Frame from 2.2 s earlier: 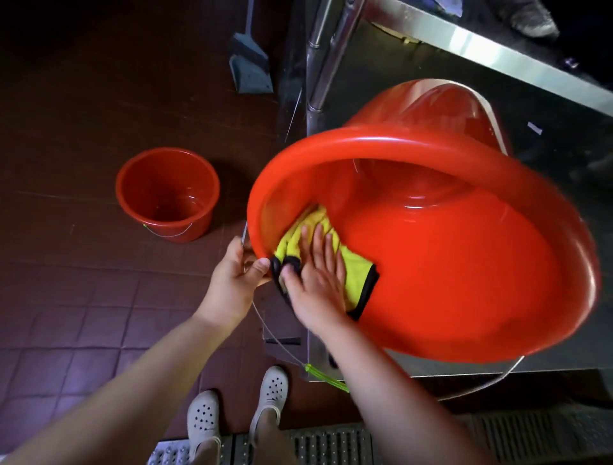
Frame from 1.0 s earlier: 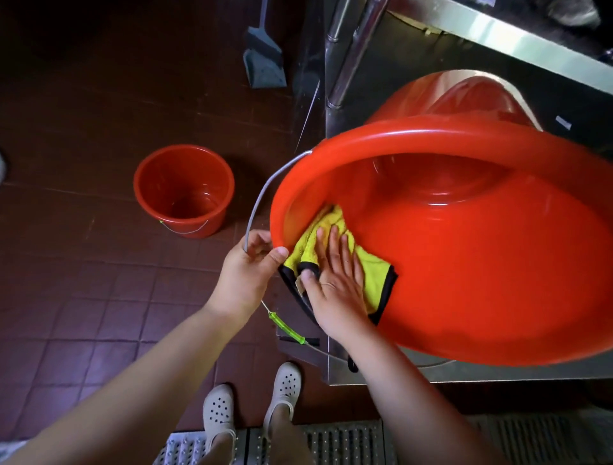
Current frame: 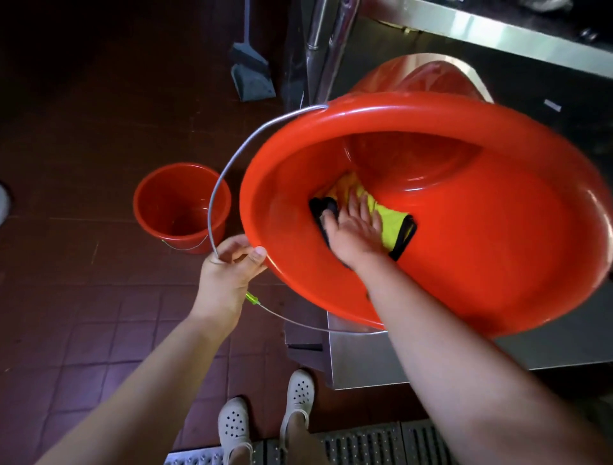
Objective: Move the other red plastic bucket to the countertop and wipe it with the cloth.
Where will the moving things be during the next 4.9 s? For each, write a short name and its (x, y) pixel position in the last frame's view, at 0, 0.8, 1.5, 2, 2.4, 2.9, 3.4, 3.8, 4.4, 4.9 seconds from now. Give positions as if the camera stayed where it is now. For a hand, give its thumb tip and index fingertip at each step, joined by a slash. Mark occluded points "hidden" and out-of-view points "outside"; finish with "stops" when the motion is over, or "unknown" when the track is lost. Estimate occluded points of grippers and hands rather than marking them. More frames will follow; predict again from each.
large red plastic bucket: (426, 195) (430, 205) (448, 220) (434, 210) (448, 223) (445, 230) (469, 230) (462, 226) (429, 188) (434, 199)
yellow cloth with black trim: (363, 217) (392, 211) (350, 259) (398, 213) (351, 273) (393, 225) (371, 253) (355, 259) (376, 207) (353, 251)
left hand: (264, 249)/(260, 241) (266, 207)/(257, 187) (291, 258)/(280, 253) (293, 242)/(279, 216) (301, 263)/(293, 251) (315, 216)/(286, 206) (316, 239)/(306, 176) (303, 212)/(303, 162) (286, 252)/(286, 242) (282, 245)/(287, 237)
right hand: (326, 214)/(344, 195) (355, 204)/(371, 185) (322, 267)/(332, 228) (362, 209)/(381, 191) (312, 287)/(324, 244) (360, 213)/(377, 193) (340, 234)/(356, 213) (327, 271)/(336, 228) (342, 204)/(361, 184) (323, 255)/(332, 220)

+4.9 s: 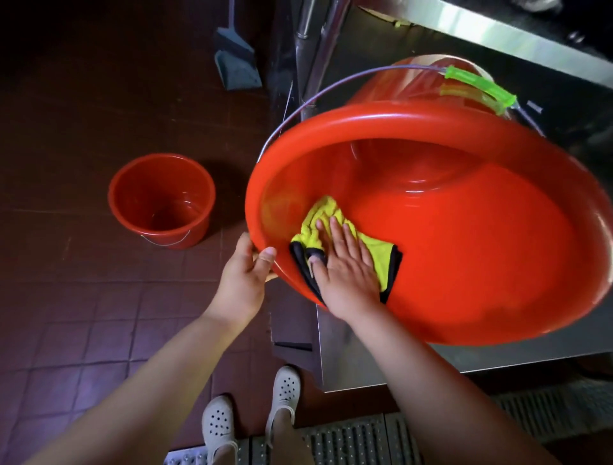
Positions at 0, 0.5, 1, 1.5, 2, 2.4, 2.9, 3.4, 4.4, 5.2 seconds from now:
large red plastic bucket: (429, 199) (431, 197) (443, 221) (446, 220) (451, 235) (447, 214) (443, 210) (454, 205) (454, 249) (469, 259)
yellow cloth with black trim: (345, 251) (388, 210) (350, 276) (396, 220) (341, 275) (387, 220) (362, 238) (373, 222) (368, 248) (349, 290)
left hand: (272, 245)/(277, 237) (288, 259)/(291, 250) (286, 256)/(286, 252) (290, 225)/(290, 216) (290, 253)/(289, 235) (284, 209)/(275, 211) (289, 262)/(297, 250) (282, 217)/(287, 212) (275, 233)/(283, 228) (294, 278)/(298, 263)
right hand: (314, 255)/(323, 219) (352, 202)/(368, 189) (319, 287)/(329, 245) (362, 210)/(384, 192) (304, 290)/(326, 246) (352, 216)/(370, 195) (328, 235)/(348, 205) (346, 211)/(365, 188) (338, 236)/(360, 207) (318, 298)/(332, 253)

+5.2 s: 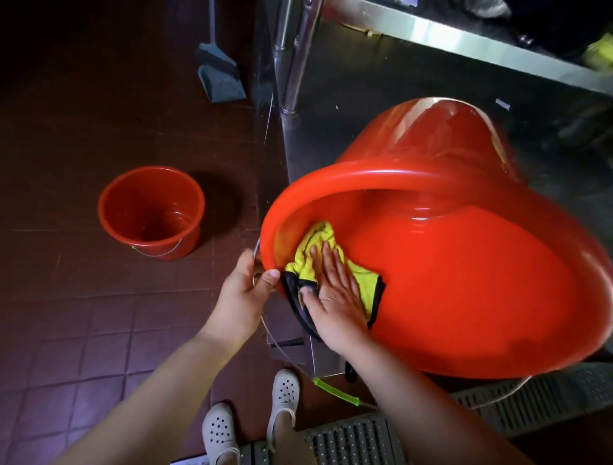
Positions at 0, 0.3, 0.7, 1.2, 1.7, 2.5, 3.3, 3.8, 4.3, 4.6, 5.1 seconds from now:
large red plastic bucket: (434, 238) (438, 235) (476, 259) (497, 248) (479, 265) (496, 215) (483, 236) (507, 215) (490, 223) (489, 224) (461, 245)
yellow cloth with black trim: (332, 278) (371, 248) (385, 253) (400, 316) (464, 282) (395, 205) (421, 200) (377, 209) (363, 201) (370, 188) (414, 190)
left hand: (280, 268)/(281, 253) (282, 260)/(280, 256) (293, 245)/(284, 253) (303, 206)/(293, 221) (292, 186)/(264, 175) (292, 188)/(291, 166) (282, 216)/(277, 190) (314, 168)/(273, 136) (354, 89)/(328, 91) (300, 151)/(294, 157) (273, 263)/(270, 267)
right hand: (304, 287)/(315, 245) (343, 242)/(359, 213) (349, 241)/(366, 226) (367, 314)/(361, 281) (442, 285)/(397, 248) (352, 217)/(363, 176) (372, 205)/(393, 164) (333, 242)/(315, 212) (333, 237)/(308, 205) (325, 213)/(320, 169) (367, 189)/(385, 154)

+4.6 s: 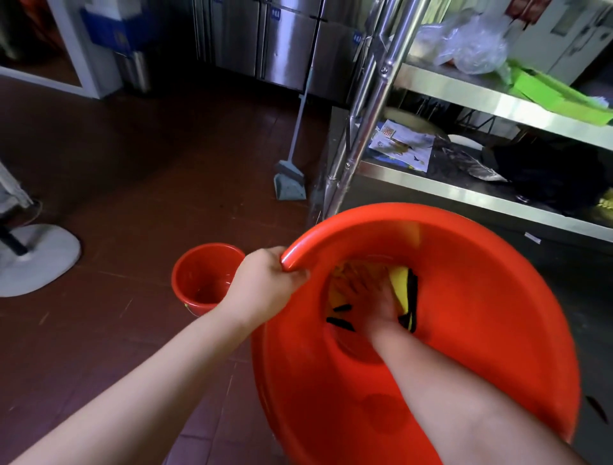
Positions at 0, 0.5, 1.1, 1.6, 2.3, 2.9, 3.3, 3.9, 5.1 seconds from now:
large red plastic bucket: (416, 337) (412, 352) (453, 344) (407, 343) (400, 337) (429, 351) (438, 352) (423, 366) (385, 336)
yellow cloth with black trim: (372, 295) (407, 303) (390, 323) (381, 291) (393, 316) (395, 222) (354, 241) (426, 224) (463, 244)
left hand: (305, 270)/(300, 273) (279, 336)/(276, 339) (328, 280)/(331, 274) (279, 334)/(274, 330) (276, 333)/(271, 326) (308, 309)/(302, 306) (308, 312)/(311, 306) (307, 322)/(308, 315) (288, 289)/(278, 271)
right hand: (334, 309)/(335, 274) (369, 296)/(386, 271) (348, 335)/(346, 307) (342, 304)/(349, 270) (387, 320)/(385, 291) (381, 254)/(408, 183) (363, 270)/(316, 203) (431, 245)/(450, 198) (468, 247)/(500, 220)

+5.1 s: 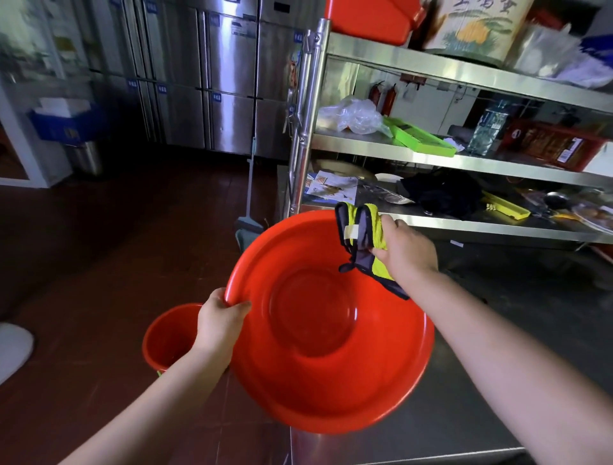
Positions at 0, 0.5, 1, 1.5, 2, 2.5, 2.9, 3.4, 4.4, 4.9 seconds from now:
large red plastic bucket: (329, 321) (385, 345) (357, 316) (365, 332) (341, 296) (352, 296) (350, 294) (326, 290) (372, 298) (398, 324)
yellow cloth with black trim: (369, 245) (338, 259) (392, 242) (352, 247) (389, 243) (417, 270) (422, 269) (385, 306) (483, 348) (502, 330)
left hand: (251, 302)/(242, 291) (321, 285)/(320, 279) (279, 284)/(278, 287) (309, 268)/(307, 265) (270, 269)/(270, 275) (283, 263)/(279, 255) (294, 265)/(277, 239) (377, 282)/(364, 281) (421, 345)/(398, 304) (402, 284)/(391, 253)
right hand: (372, 247)/(386, 225) (353, 260)/(346, 232) (400, 256)/(416, 232) (381, 262)/(367, 220) (413, 264)/(415, 220) (435, 267)/(436, 247) (448, 276)/(444, 240) (423, 339)/(395, 280) (486, 325)/(499, 338) (494, 292)/(530, 312)

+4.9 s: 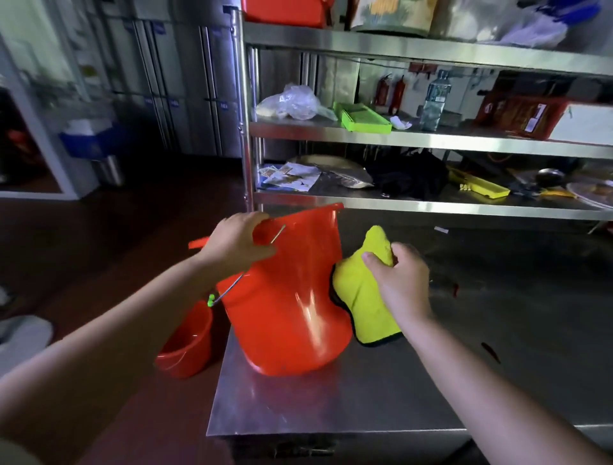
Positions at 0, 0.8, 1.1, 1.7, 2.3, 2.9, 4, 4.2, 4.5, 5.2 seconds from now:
large red plastic bucket: (284, 290) (270, 318) (269, 314) (261, 305) (261, 314) (260, 316) (256, 322) (253, 320) (236, 320) (233, 330)
yellow cloth with black trim: (367, 290) (290, 270) (282, 261) (271, 334) (271, 272) (265, 297) (264, 269) (268, 264) (267, 316) (242, 268)
left hand: (275, 248)/(271, 220) (254, 230)/(264, 221) (253, 221)/(260, 221) (240, 219)/(251, 228) (233, 222)/(238, 224) (247, 220)/(251, 222) (219, 226)/(221, 232) (209, 229)/(212, 236) (192, 239)/(201, 244) (215, 218)/(213, 237)
right hand: (365, 252)/(391, 270) (258, 275)/(256, 251) (246, 259)/(248, 238) (247, 368)/(227, 343) (239, 276)/(241, 249) (231, 313)/(225, 285) (234, 269)/(233, 241) (239, 254)/(245, 229) (247, 312)/(252, 275) (204, 266)/(208, 242)

